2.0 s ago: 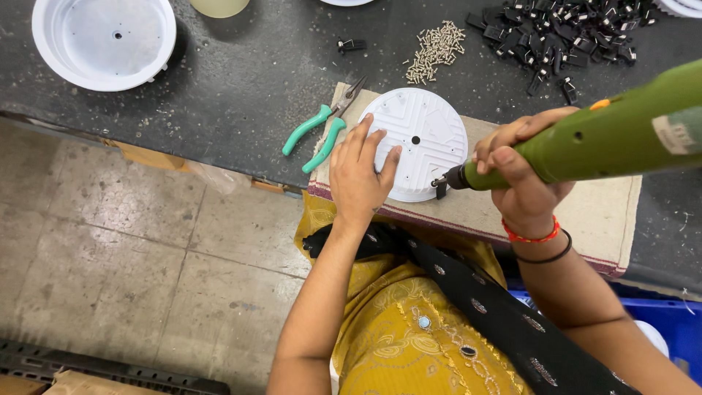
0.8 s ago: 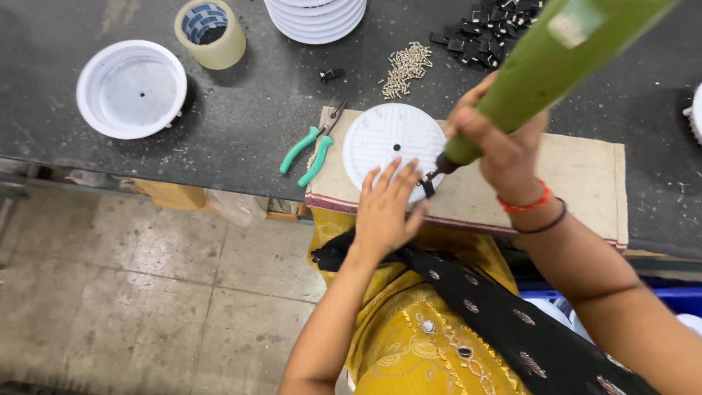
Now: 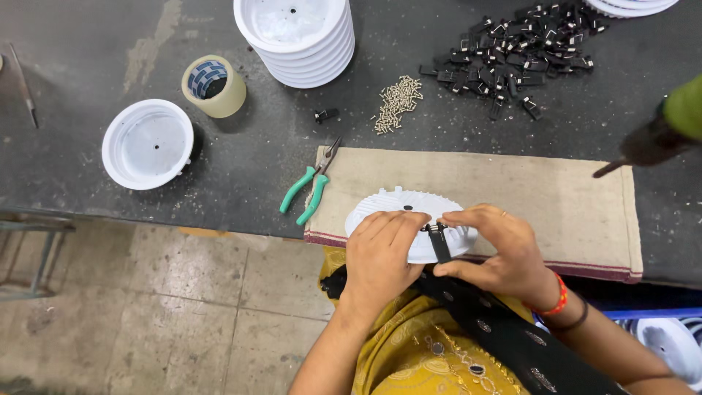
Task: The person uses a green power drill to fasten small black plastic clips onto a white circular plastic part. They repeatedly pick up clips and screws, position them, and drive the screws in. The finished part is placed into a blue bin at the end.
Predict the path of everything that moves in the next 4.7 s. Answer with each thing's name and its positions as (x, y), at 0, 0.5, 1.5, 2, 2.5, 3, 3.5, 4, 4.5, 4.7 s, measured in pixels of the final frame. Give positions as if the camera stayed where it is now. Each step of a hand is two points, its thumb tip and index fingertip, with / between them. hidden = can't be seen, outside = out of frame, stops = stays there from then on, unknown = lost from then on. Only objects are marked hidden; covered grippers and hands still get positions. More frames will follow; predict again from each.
white circular plastic part: (408, 225) (418, 227) (401, 193) stops
black plastic spring clip: (438, 239) (402, 237) (356, 176) stops
left hand: (421, 246)/(426, 216) (396, 239)/(392, 220) outside/(488, 357) unknown
right hand: (439, 270)/(450, 220) (456, 256)/(456, 213) (411, 238)/(410, 221) (412, 237)/(413, 223) (421, 205)/(423, 185) (416, 209)/(413, 180) (413, 208)/(412, 181) (413, 203)/(414, 180) (432, 189)/(433, 173) (470, 201)/(470, 187)

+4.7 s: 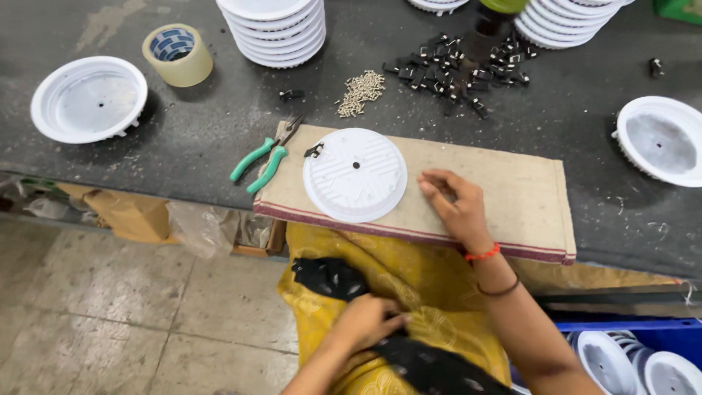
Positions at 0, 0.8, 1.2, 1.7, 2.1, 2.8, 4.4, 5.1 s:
green power drill: (494, 13) (494, 13) (494, 13) (494, 13) (494, 13) hidden (474, 117) (479, 142)
black plastic spring clip: (478, 108) (478, 108) (478, 108) (478, 108) (474, 106) (468, 110) (438, 131) (438, 131)
left hand: (406, 321)/(394, 320) (369, 252)/(351, 228) (367, 235)/(351, 216) (361, 242)/(349, 227) (364, 245)/(349, 231) (386, 251)/(378, 242) (385, 136)/(380, 123) (381, 129)/(372, 125)
right hand: (423, 183)/(424, 172) (421, 195)/(421, 190) (446, 172)/(444, 162) (431, 142)/(440, 147) (470, 105)/(481, 98) (464, 117)/(473, 103) (459, 78)/(475, 56) (432, 141)/(451, 128)

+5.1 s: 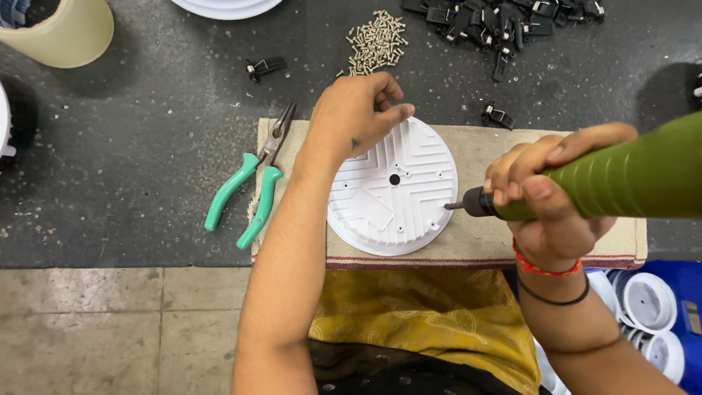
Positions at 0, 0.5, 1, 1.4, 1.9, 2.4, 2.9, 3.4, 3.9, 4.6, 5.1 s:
green power drill: (609, 178) (656, 157) (671, 192) (668, 175) (677, 165) (651, 190) outside outside stops
black plastic spring clip: (497, 116) (497, 116) (497, 116) (497, 116) (497, 116) (497, 116) (497, 116) (497, 116) (491, 116) (482, 113) (484, 111)
left hand: (410, 112)/(393, 103) (405, 110)/(389, 99) (404, 109)/(388, 101) (402, 105)/(386, 100) (401, 106)/(386, 99) (397, 101)/(382, 98) (391, 96)/(380, 91) (352, 61)/(336, 68) (326, 52)/(312, 73) (346, 52)/(331, 69) (358, 53)/(343, 68)
right hand: (536, 178)/(566, 156) (509, 172)/(540, 152) (495, 205)/(523, 180) (477, 203)/(506, 176) (482, 206)/(505, 174) (480, 201)/(509, 173) (658, 189)/(638, 139) (568, 178)/(560, 181) (492, 109)/(498, 102) (470, 124)/(479, 103) (473, 120)/(482, 100)

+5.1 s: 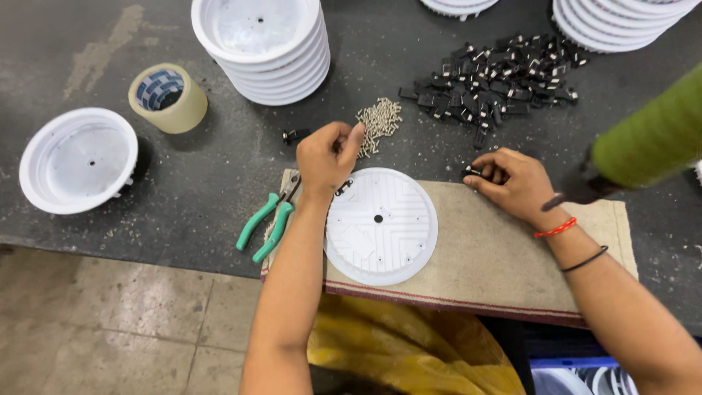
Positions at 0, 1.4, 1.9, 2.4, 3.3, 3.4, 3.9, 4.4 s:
black plastic spring clip: (473, 173) (474, 158) (473, 158) (475, 159) (438, 223) (433, 230) (441, 248) (433, 259)
right hand: (467, 181)/(475, 165) (475, 163)/(483, 156) (476, 164)/(484, 157) (477, 166)/(484, 158) (446, 234)/(438, 220) (438, 241)/(433, 222) (446, 261)/(447, 254) (437, 271)/(435, 250)

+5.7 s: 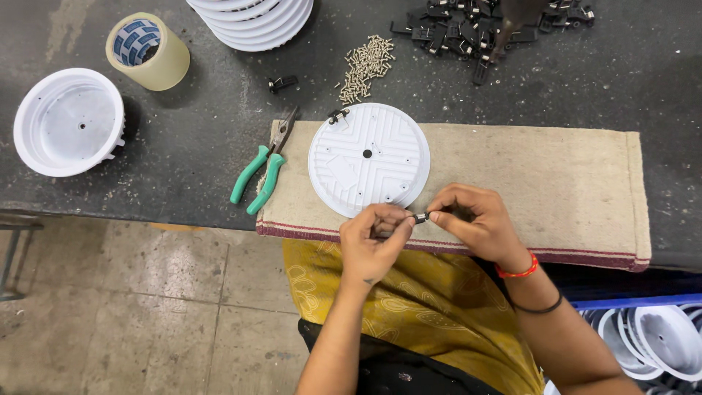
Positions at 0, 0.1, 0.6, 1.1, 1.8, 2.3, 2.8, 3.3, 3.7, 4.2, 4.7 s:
black plastic spring clip: (421, 217) (422, 217) (417, 209) (416, 207) (416, 206) (417, 205) (421, 205) (429, 207) (433, 211) (431, 207) (424, 189)
left hand: (408, 221)/(402, 215) (409, 220)/(401, 216) (398, 209)/(391, 207) (391, 205)/(388, 200) (396, 208)/(391, 199) (399, 202)/(395, 195) (409, 210)/(405, 203) (414, 221)/(413, 217) (415, 242)/(421, 233) (398, 244)/(413, 239) (380, 216)/(397, 209)
right hand: (435, 215)/(434, 214) (436, 214)/(434, 214) (431, 215)/(426, 200) (425, 218)/(426, 207) (425, 216)/(426, 208) (424, 215)/(427, 208) (430, 217)/(432, 206) (440, 221)/(440, 208) (440, 223)/(442, 211) (440, 218)/(440, 208) (435, 202)/(434, 192)

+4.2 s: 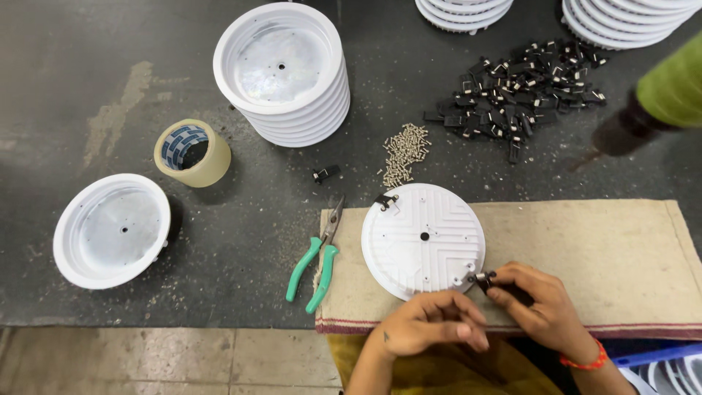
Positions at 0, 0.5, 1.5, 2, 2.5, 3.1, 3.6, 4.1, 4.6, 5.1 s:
black plastic spring clip: (483, 281) (474, 264) (463, 259) (462, 271) (471, 283) (483, 285) (485, 274) (479, 272) (477, 277) (484, 276)
left hand: (466, 330)/(479, 323) (443, 302)/(457, 292) (398, 277)/(422, 270) (390, 289)/(414, 277) (399, 308)/(423, 293) (408, 308)/(429, 292) (411, 263)/(396, 245) (433, 276)/(411, 258) (458, 297)/(454, 283) (513, 325)/(495, 275)
right hand: (495, 293)/(493, 282) (489, 277)/(485, 266) (475, 272)/(472, 261) (475, 284)/(473, 275) (482, 297)/(481, 286) (493, 293)/(497, 283) (496, 285)/(491, 276) (496, 280)/(486, 271) (496, 282)/(484, 277) (502, 282)/(490, 275)

